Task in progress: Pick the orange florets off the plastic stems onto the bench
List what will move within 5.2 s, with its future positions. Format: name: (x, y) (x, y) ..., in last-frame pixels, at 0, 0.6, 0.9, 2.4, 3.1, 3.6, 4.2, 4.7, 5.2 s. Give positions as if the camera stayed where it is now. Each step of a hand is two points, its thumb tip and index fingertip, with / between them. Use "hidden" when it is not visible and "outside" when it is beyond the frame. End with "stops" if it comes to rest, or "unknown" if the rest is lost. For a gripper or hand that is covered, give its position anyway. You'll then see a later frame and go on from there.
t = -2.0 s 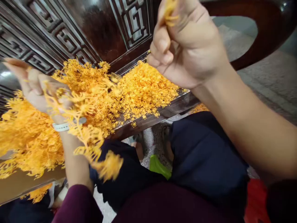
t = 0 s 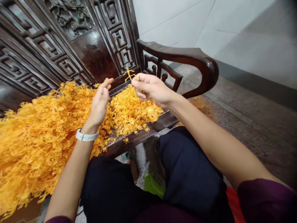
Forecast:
orange plastic flower sprig: (131, 79) (133, 82) (130, 98) (135, 86) (135, 83) (138, 81) (137, 84) (132, 84) (126, 95)
left hand: (103, 89)/(113, 82) (129, 96)/(127, 101) (114, 89)/(115, 95) (127, 102)/(127, 105) (124, 102)/(123, 106) (123, 102)/(125, 99) (126, 99)/(126, 106) (110, 89)/(111, 94) (118, 95)/(116, 97)
right hand: (127, 80)/(138, 86) (120, 87)/(130, 89) (121, 105)/(125, 99) (118, 93)/(128, 91) (126, 90)/(129, 90) (128, 85)/(132, 86) (124, 100)/(130, 91) (126, 97)/(128, 96) (115, 103)/(121, 105)

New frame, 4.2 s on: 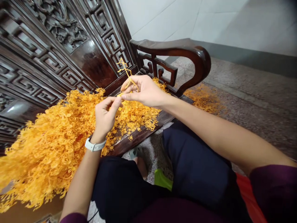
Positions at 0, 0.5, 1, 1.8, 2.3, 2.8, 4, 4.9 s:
orange plastic flower sprig: (129, 84) (125, 85) (121, 95) (117, 99) (114, 99) (113, 100) (117, 99) (124, 104)
left hand: (121, 98)/(123, 105) (105, 92)/(108, 96) (114, 96)/(113, 98) (114, 99)/(110, 99) (110, 99)/(106, 99) unknown
right hand: (118, 100)/(124, 91) (122, 97)/(123, 96) (112, 104)/(118, 105) (114, 105)/(119, 107) (107, 105)/(114, 109) (114, 107)/(119, 110) (112, 106)/(123, 103) (122, 105)/(126, 103)

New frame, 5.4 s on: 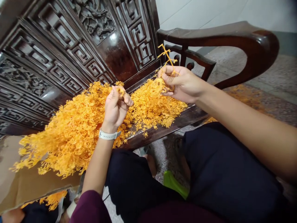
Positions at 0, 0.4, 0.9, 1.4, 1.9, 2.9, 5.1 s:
orange plastic flower sprig: (166, 73) (164, 81) (161, 82) (161, 86) (158, 90) (189, 106) hidden
left hand: (114, 83)/(122, 92) (122, 89)/(125, 92) (138, 94)/(137, 86) (151, 97)/(147, 96) (156, 101)/(149, 96) (143, 93)/(145, 93) (183, 163)/(180, 156)
right hand: (157, 77)/(164, 77) (154, 83)/(159, 83) (151, 85)/(156, 85) (151, 96)/(157, 92) (149, 94)/(158, 91) (171, 77)/(186, 84) unknown

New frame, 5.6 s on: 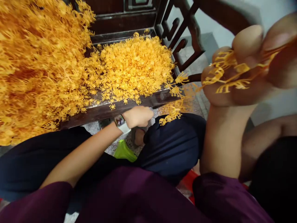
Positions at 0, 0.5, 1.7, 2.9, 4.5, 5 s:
orange plastic flower sprig: (218, 77) (205, 53) (227, 59) (258, 45) (159, 85) (183, 56)
left hand: (145, 120)/(146, 120) (139, 73)/(140, 71) (182, 48)/(171, 62) (151, 64)/(149, 69) unknown

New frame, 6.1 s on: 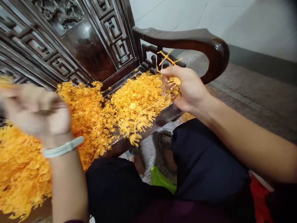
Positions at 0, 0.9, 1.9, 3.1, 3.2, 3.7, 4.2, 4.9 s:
orange plastic flower sprig: (162, 96) (150, 105) (139, 111) (108, 109) (109, 109) (123, 115) (135, 119) (120, 108)
left hand: (13, 77)/(22, 90) (145, 106)/(141, 91) (129, 118)/(107, 122) (118, 118)/(101, 121) (120, 116)/(105, 120) (129, 124)/(113, 126) (138, 129)/(123, 129) (133, 119)/(118, 122)
right hand: (154, 73)/(165, 81) (147, 95)/(149, 97) (160, 83)/(170, 88) (145, 100)/(154, 101) (135, 103)/(142, 100) (122, 96)/(126, 94) (127, 95)/(133, 90) (124, 107)/(128, 104)

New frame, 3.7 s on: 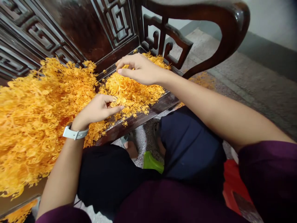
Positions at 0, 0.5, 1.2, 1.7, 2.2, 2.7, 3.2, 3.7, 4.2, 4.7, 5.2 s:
orange plastic flower sprig: (118, 99) (131, 104) (115, 90) (94, 90) (112, 72) (116, 77) (75, 100) (97, 96) (112, 102) (103, 114) (100, 116)
left hand: (125, 108)/(107, 110) (135, 115)/(119, 114) (129, 103)/(112, 106) (89, 66)/(90, 79) (121, 76)/(112, 91) unknown
right hand: (116, 76)/(122, 74) (123, 75)/(130, 69) (120, 88)/(123, 86) (130, 87)/(130, 88) (111, 31)/(117, 67) unknown

